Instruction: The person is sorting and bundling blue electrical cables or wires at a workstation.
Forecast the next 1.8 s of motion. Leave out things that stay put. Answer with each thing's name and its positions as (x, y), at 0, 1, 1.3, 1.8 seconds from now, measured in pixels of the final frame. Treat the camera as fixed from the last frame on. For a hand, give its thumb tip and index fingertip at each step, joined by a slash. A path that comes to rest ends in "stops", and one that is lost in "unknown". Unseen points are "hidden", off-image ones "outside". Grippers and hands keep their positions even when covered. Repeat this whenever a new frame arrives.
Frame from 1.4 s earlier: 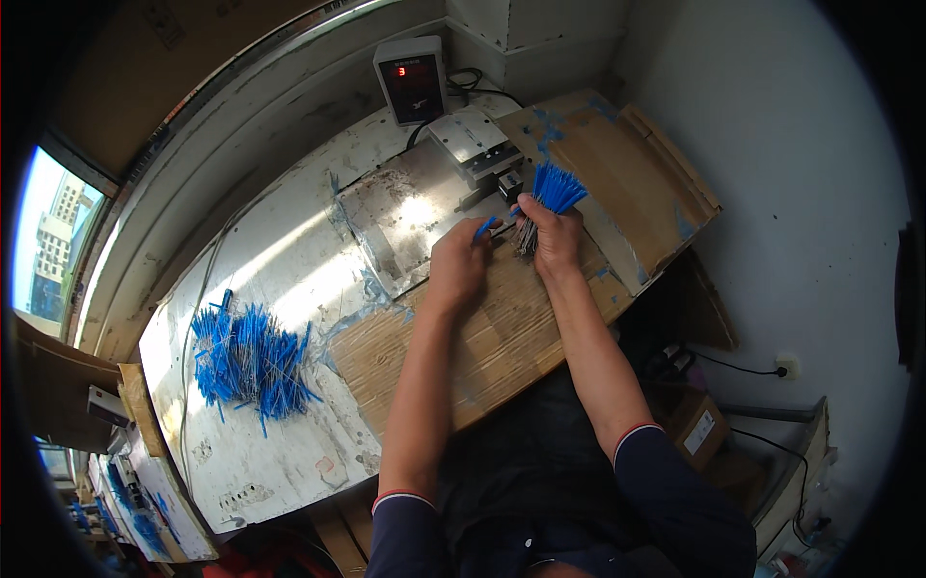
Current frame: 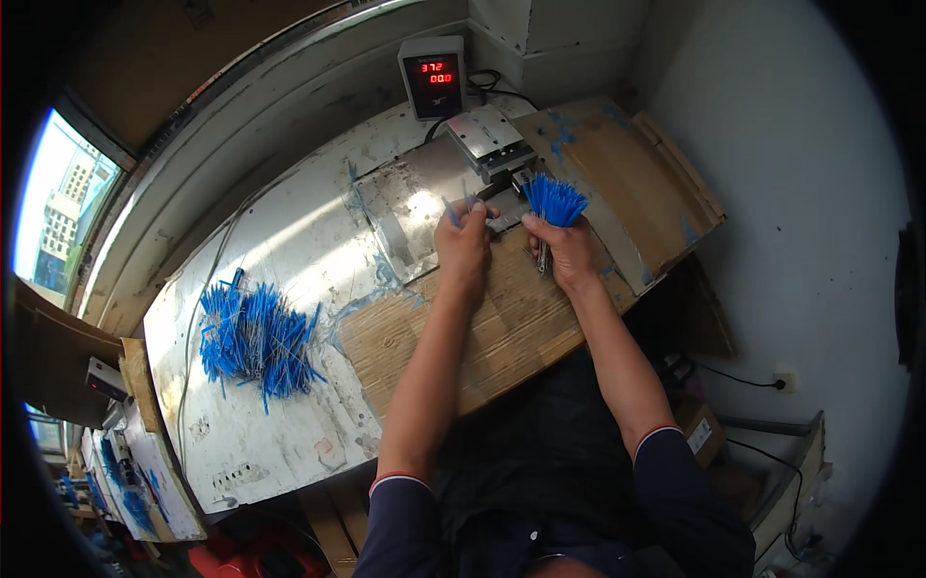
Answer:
large bundle of blue wires: (551, 214) (546, 192) (543, 191) (558, 197)
a few short blue wires: (456, 214) (443, 217) (442, 215) (490, 199)
left hand: (479, 205)/(487, 212) (449, 202)/(452, 197) (446, 202)/(440, 189) (475, 217)/(479, 195)
right hand: (532, 216)/(538, 218) (523, 205)/(531, 203) (520, 204)/(528, 202) (535, 198)/(541, 199)

